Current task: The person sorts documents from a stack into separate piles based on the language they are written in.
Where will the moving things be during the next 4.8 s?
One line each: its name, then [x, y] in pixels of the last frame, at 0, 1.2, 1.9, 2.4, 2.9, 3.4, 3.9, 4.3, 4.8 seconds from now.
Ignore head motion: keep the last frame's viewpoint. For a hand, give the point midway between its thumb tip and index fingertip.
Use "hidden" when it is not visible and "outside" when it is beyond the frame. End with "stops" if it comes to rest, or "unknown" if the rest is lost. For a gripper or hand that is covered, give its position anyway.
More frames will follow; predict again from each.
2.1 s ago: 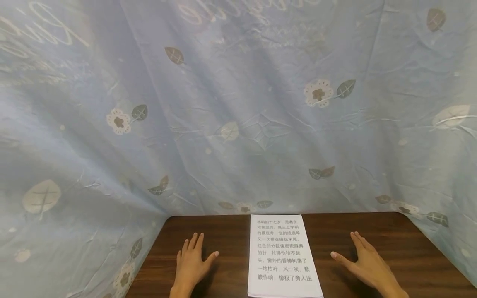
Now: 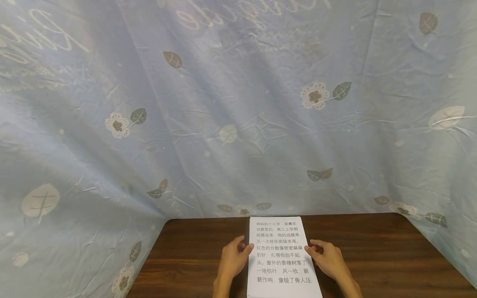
white sheet with Chinese text: [279, 255] [281, 255] [277, 253] [262, 254] [244, 256] [232, 257] [220, 257] [216, 260] [214, 260]
left hand: [248, 239] [252, 249] [247, 247] [232, 249] [216, 251] [203, 253] [191, 255] [187, 257] [185, 258]
right hand: [306, 244] [307, 254] [304, 249] [289, 251] [273, 254] [261, 254] [249, 255] [243, 257] [241, 258]

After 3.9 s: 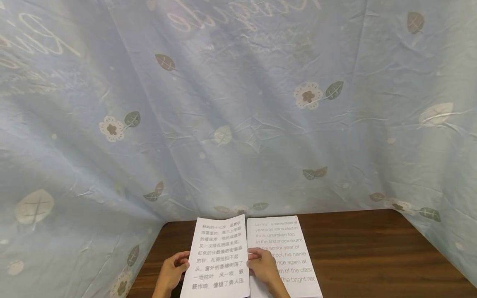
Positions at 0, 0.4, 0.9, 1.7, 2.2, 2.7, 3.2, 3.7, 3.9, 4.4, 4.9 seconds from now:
left hand: [189, 257] [185, 260] [183, 260] [182, 261] [186, 257] [207, 251] [227, 245] [243, 242] [246, 242] [248, 248] [249, 249]
right hand: [247, 255] [241, 258] [239, 258] [237, 258] [248, 256] [269, 253] [288, 248] [304, 246] [306, 247] [305, 251] [305, 251]

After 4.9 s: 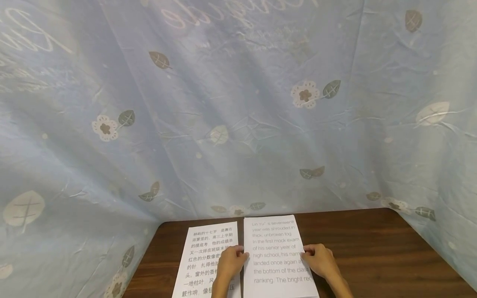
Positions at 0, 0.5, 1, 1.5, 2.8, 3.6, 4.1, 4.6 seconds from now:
white sheet with English text: [275, 254] [275, 253] [280, 252] [291, 251] [331, 253] [349, 256] stops
left hand: [246, 249] [247, 248] [251, 247] [262, 246] [301, 249] [318, 253] [318, 254] [314, 252]
right hand: [301, 251] [302, 249] [304, 247] [315, 247] [357, 250] [376, 255] unknown

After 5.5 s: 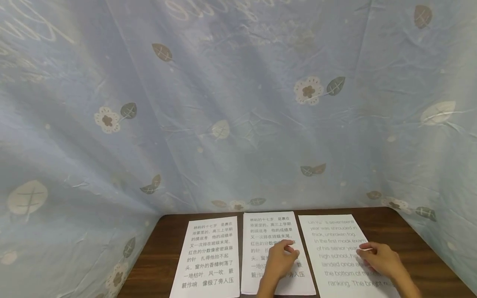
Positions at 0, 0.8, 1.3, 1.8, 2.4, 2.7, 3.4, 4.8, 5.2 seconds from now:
white sheet with Chinese text: [274, 249] [274, 249] [274, 249] [274, 249] [274, 249] [274, 249] [273, 247] [252, 245] [240, 247]
left hand: [296, 246] [263, 242] [248, 241] [244, 243] [245, 247] [245, 247] [245, 246] [223, 244] [212, 247]
right hand: [356, 248] [314, 242] [301, 240] [301, 242] [301, 248] [300, 249] [299, 244] [279, 243] [267, 243]

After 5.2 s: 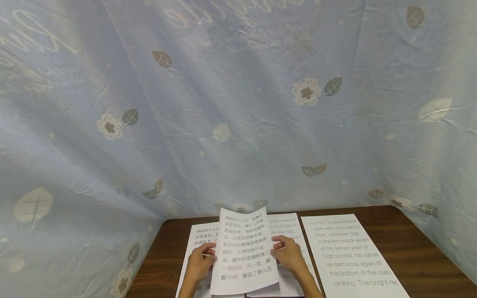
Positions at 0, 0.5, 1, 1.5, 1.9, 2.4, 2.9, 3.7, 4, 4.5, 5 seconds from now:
white sheet with Chinese text: [244, 249] [232, 251] [220, 254] [211, 257] stops
left hand: [216, 250] [203, 253] [191, 257] [183, 261] [182, 262] [183, 263] [183, 263] [182, 258] [190, 253] [210, 247] [229, 244]
right hand: [271, 245] [258, 247] [247, 251] [237, 254] [237, 255] [237, 255] [238, 256] [240, 256] [250, 255] [268, 250] [285, 247]

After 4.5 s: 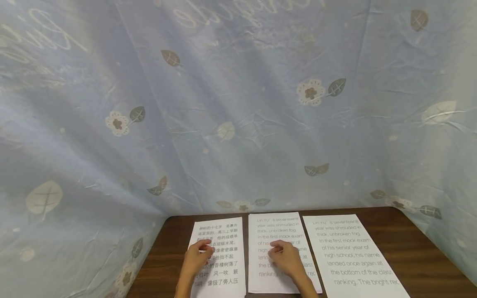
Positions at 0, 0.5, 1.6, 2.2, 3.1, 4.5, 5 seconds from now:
white sheet with English text: [279, 249] [279, 249] [279, 249] [279, 249] [279, 249] [310, 246] [327, 247]
left hand: [213, 244] [231, 241] [249, 241] [249, 245] [251, 245] [279, 243] [295, 244]
right hand: [269, 248] [286, 245] [307, 245] [306, 248] [305, 245] [337, 241] [354, 244]

